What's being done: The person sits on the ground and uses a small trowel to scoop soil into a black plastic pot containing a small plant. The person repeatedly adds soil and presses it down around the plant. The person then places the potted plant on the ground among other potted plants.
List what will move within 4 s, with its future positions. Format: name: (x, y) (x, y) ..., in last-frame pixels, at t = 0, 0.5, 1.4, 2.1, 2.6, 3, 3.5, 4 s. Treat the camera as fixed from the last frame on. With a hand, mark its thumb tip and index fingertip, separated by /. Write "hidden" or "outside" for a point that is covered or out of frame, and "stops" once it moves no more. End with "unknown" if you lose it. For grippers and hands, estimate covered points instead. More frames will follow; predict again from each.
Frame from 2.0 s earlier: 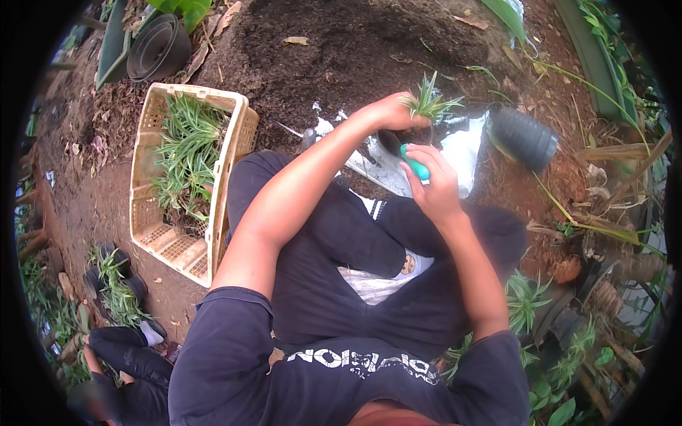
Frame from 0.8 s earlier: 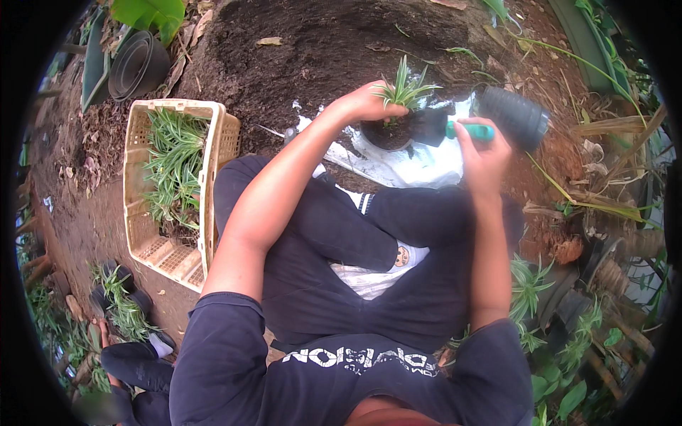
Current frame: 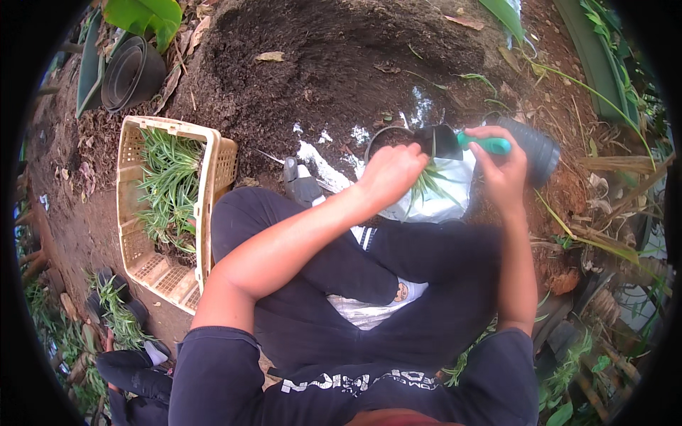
small trowel with teal handle: (460, 142) (436, 131) (422, 132) (414, 128) (423, 129) (427, 125) (442, 137) (450, 138)
small spider plant with striped leaves: (426, 179) (428, 188) (429, 195) (429, 192) (431, 192) (431, 192) (431, 190) (416, 150)
left hand: (413, 170)/(415, 165) (414, 184)/(416, 179) (418, 187)/(418, 183) (418, 187)/(419, 182) (418, 186)/(419, 181) (418, 186)/(420, 182) (415, 182)/(419, 177) (413, 162)/(413, 154)
right hand: (468, 145)/(470, 136) (451, 138)/(452, 127) (429, 144)/(430, 136) (428, 133)/(428, 126) (441, 134)/(442, 127) (435, 135)/(436, 128) (451, 140)/(454, 131) (454, 138)/(456, 131)

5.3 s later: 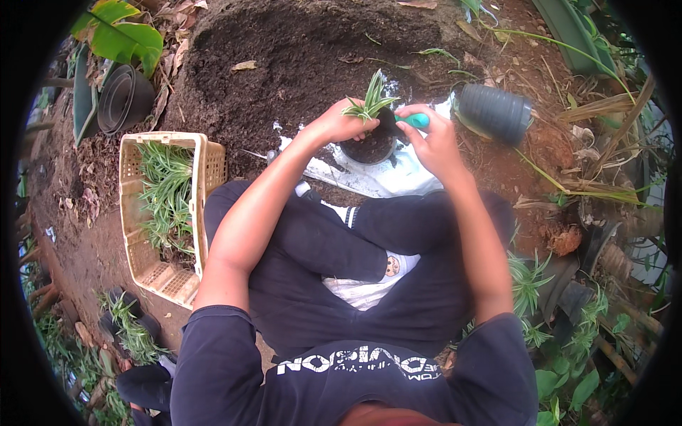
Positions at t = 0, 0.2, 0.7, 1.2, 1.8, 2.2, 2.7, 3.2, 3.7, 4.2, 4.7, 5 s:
small trowel with teal handle: (401, 121) (411, 126) (404, 137) (386, 158) (370, 166) (365, 162) (358, 164) (372, 153) (373, 155) (424, 141) (391, 144) (399, 143)
right hand: (404, 121)/(407, 113) (411, 123)/(417, 115) (404, 131)/(412, 126) (395, 165)/(397, 155) (374, 175)/(375, 165) (365, 168)/(367, 157) (359, 170)/(360, 159) (378, 162)/(375, 152) (378, 163)/(377, 154) (428, 138)/(432, 132) (396, 133)/(407, 131) (400, 132)/(411, 130)

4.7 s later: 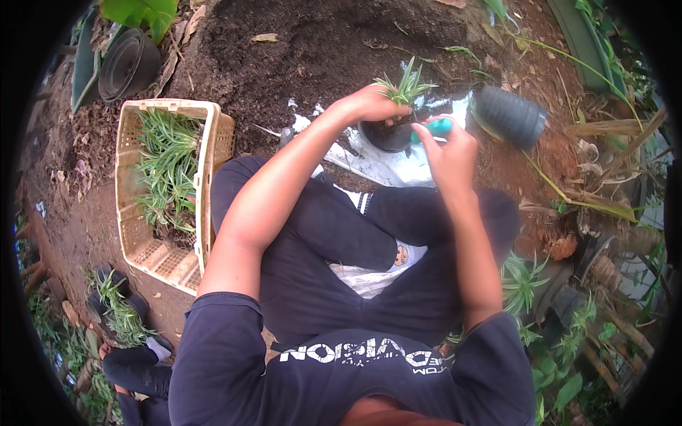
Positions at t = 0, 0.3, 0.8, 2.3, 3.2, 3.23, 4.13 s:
small trowel with teal handle: (418, 133) (426, 133) (432, 128) (438, 135) (433, 119) (434, 120) (426, 133)

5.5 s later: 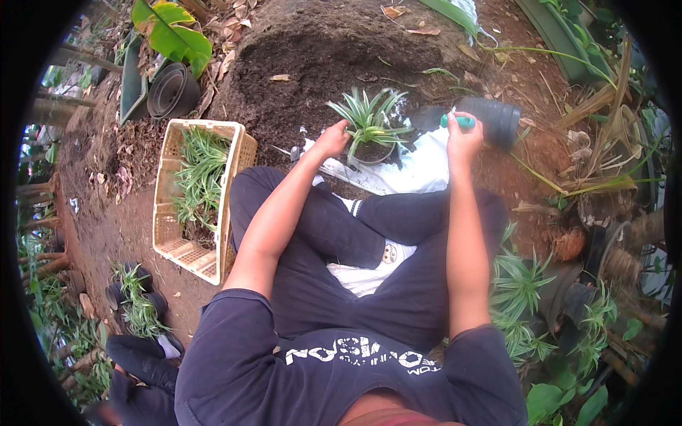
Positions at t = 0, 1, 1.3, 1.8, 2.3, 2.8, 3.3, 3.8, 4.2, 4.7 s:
small trowel with teal handle: (442, 120) (423, 130) (385, 115) (383, 106) (401, 98) (375, 103) (367, 108) (412, 104) (435, 135) (414, 123)
small spider plant with striped leaves: (369, 122) (389, 122) (394, 123) (395, 128) (400, 132) (402, 133) (402, 132) (382, 115) (370, 110) (366, 106)
left hand: (350, 133)/(352, 125) (393, 139)/(370, 96) (397, 132)/(389, 109) (394, 131)/(393, 124) (397, 138)/(397, 127) (398, 136)/(397, 126) (397, 134)/(395, 124) (386, 121)/(383, 112) (380, 117)/(379, 113) (379, 114)/(379, 110)
right hand: (453, 114)/(459, 115) (426, 138)/(430, 131) (398, 125)/(397, 118) (387, 112)/(388, 108) (407, 106)/(408, 97) (383, 107)/(381, 101) (375, 111)/(374, 106) (420, 110)/(417, 104) (448, 139)/(444, 133) (416, 126)/(424, 119)

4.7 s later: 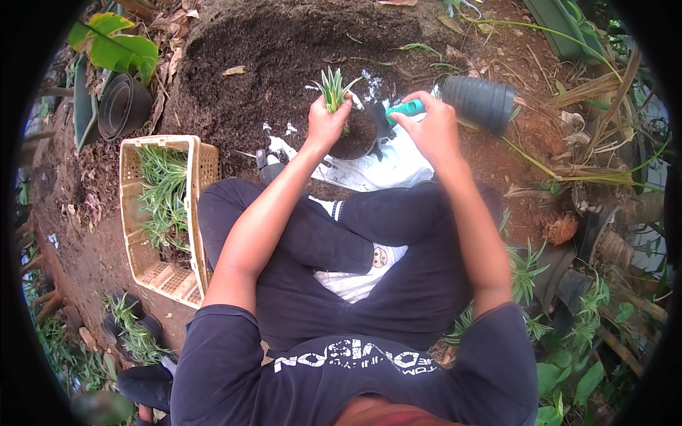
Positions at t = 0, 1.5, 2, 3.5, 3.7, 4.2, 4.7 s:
small trowel with teal handle: (393, 113) (392, 122) (378, 133) (384, 110) (381, 110) (387, 118) (388, 119)
right hand: (396, 117)/(406, 107) (388, 123)/(398, 112) (372, 131)/(388, 118) (393, 109)/(396, 101) (390, 109)/(392, 101) (396, 115)/(400, 109) (398, 114)/(402, 106)

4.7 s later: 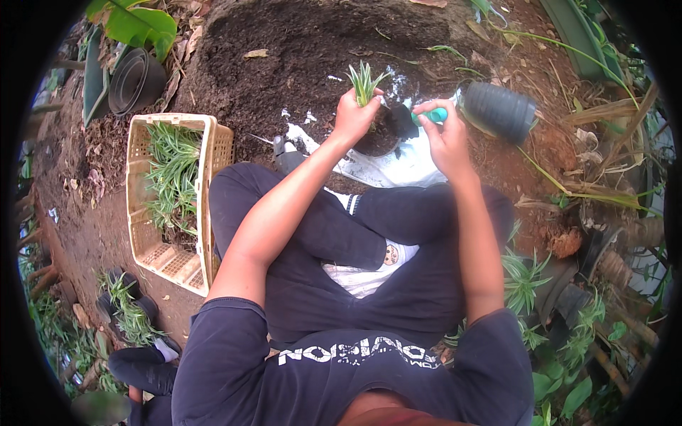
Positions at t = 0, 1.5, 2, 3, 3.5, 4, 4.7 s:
small trowel with teal handle: (415, 118) (402, 130) (408, 129) (408, 108) (416, 120) (413, 127) (452, 116)
small spider plant with striped leaves: (364, 87) (364, 88) (366, 88) (366, 87) (366, 87) (368, 89) (360, 103)
left hand: (378, 98)/(378, 95) (376, 97)/(377, 93) (378, 97)/(379, 93) (378, 98)/(380, 95) (378, 99)/(379, 95) (381, 100)/(381, 96) (356, 140)/(329, 111)
right hand: (425, 114)/(429, 107) (406, 124)/(414, 116) (411, 122)/(417, 115) (413, 104)/(416, 97) (418, 116)/(422, 110) (414, 121)/(420, 115) (475, 112)/(478, 111)

